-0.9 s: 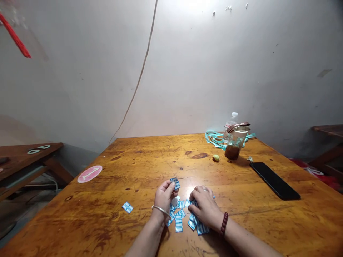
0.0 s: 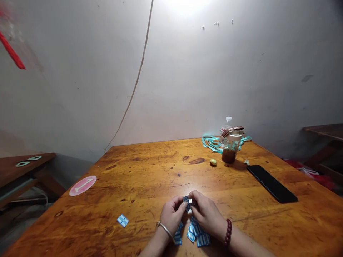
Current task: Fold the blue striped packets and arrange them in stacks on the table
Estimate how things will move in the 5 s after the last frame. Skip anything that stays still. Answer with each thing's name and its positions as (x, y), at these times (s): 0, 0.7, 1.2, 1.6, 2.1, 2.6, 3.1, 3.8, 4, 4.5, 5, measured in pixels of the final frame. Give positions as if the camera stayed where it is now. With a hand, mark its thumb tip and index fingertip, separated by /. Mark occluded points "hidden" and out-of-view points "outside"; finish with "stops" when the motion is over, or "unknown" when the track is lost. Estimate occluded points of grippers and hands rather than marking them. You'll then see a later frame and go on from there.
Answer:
small stack of blue striped packets: (186, 202) (187, 203) (188, 203) (188, 203) (169, 188) stops
pile of blue striped packets: (194, 231) (194, 231) (194, 231) (194, 231) (194, 231) (177, 226) (191, 226) (187, 222) stops
left hand: (189, 202)/(191, 204) (190, 203)/(190, 206) (189, 201)/(192, 205) (189, 202)/(194, 206) (170, 189)/(172, 188) (166, 187)/(168, 187) stops
right hand: (195, 206)/(191, 203) (193, 201)/(191, 200) (192, 202)/(192, 204) (190, 202)/(194, 203) (199, 195)/(198, 196) (183, 226)/(180, 222) (206, 213)/(201, 205) (205, 198)/(202, 201) (207, 200)/(201, 200) (210, 193)/(208, 195) (205, 204)/(206, 209)

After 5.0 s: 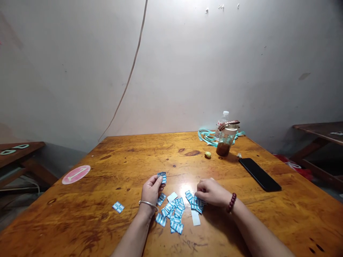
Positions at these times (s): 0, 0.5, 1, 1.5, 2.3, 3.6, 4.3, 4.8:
small stack of blue striped packets: (162, 178) (161, 178) (162, 177) (159, 178) (163, 179) (176, 187) (178, 188) (180, 190)
pile of blue striped packets: (181, 210) (181, 210) (181, 210) (172, 218) (178, 215) stops
left hand: (163, 177)/(164, 178) (162, 177)/(163, 177) (162, 177)/(163, 178) (160, 176)/(161, 177) (164, 178)/(165, 180) (179, 187)/(178, 186) (180, 188)/(181, 189) (183, 192)/(184, 191)
right hand: (198, 193)/(199, 197) (198, 189)/(199, 190) (202, 184)/(200, 184) (180, 204)/(178, 204) (181, 196)/(177, 197) (186, 189)/(178, 190) (183, 190)/(181, 186) (180, 191)/(184, 191)

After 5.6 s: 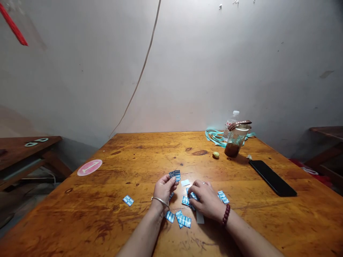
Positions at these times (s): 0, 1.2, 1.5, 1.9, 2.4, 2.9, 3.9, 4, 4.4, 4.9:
small stack of blue striped packets: (175, 176) (183, 183) (186, 185) (188, 189) (190, 193) (184, 183) (188, 187) (188, 187) (189, 188) (174, 177)
left hand: (177, 177)/(175, 177) (184, 184)/(185, 182) (188, 187)/(189, 185) (190, 190)/(190, 191) (191, 192)/(192, 193) (185, 184)/(185, 183) (189, 186)/(189, 188) (189, 186)/(189, 188) (190, 187)/(191, 190) (174, 176)/(172, 176)
right hand: (191, 199)/(190, 196) (196, 185)/(192, 190) (195, 189)/(190, 177) (195, 194)/(188, 175) (196, 196)/(187, 176) (192, 183)/(193, 186) (194, 184)/(193, 188) (194, 184)/(194, 187) (193, 184)/(192, 185) (187, 204)/(186, 202)

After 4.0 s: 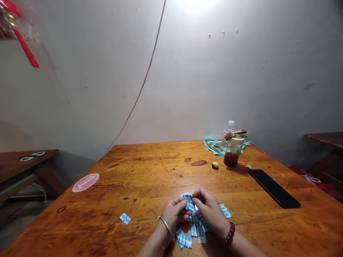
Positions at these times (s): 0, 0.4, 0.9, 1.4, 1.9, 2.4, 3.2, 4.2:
small stack of blue striped packets: (188, 201) (189, 203) (174, 190) (168, 187) (189, 202) (188, 203) stops
left hand: (189, 200)/(189, 202) (190, 202)/(191, 204) (173, 189)/(171, 189) (170, 187)/(169, 188) (190, 201)/(192, 206) (186, 196)/(192, 200) (185, 195)/(191, 203) (186, 198)/(190, 202)
right hand: (194, 198)/(194, 201) (193, 198)/(192, 199) (188, 220)/(187, 218) (179, 220)/(178, 222) (190, 199)/(187, 202) (191, 199)/(189, 201) stops

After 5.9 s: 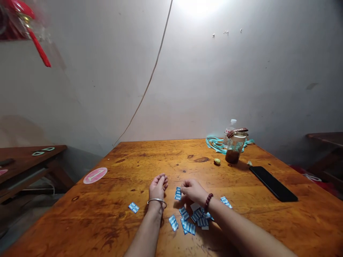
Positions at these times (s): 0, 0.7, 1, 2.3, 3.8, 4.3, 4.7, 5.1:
pile of blue striped packets: (195, 218) (195, 218) (195, 218) (200, 218) (210, 228) stops
left hand: (165, 176)/(164, 175) (167, 178)/(165, 176) (167, 178)/(166, 176) (189, 192)/(190, 193) (183, 208)/(186, 209) (184, 211)/(187, 211) (190, 214)/(193, 217) (198, 193)/(200, 196)
right hand: (184, 191)/(183, 193) (180, 190)/(178, 191) (181, 190)/(179, 191) (208, 202)/(205, 201) unknown

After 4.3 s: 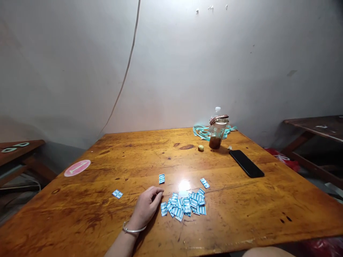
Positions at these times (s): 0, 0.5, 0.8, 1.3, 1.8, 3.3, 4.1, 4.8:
left hand: (162, 192)/(166, 192) (167, 194)/(170, 197) (175, 175)/(178, 178) (175, 188)/(178, 189) (179, 202)/(182, 194) (173, 175)/(174, 179) (173, 175)/(173, 176) (175, 177)/(173, 176)

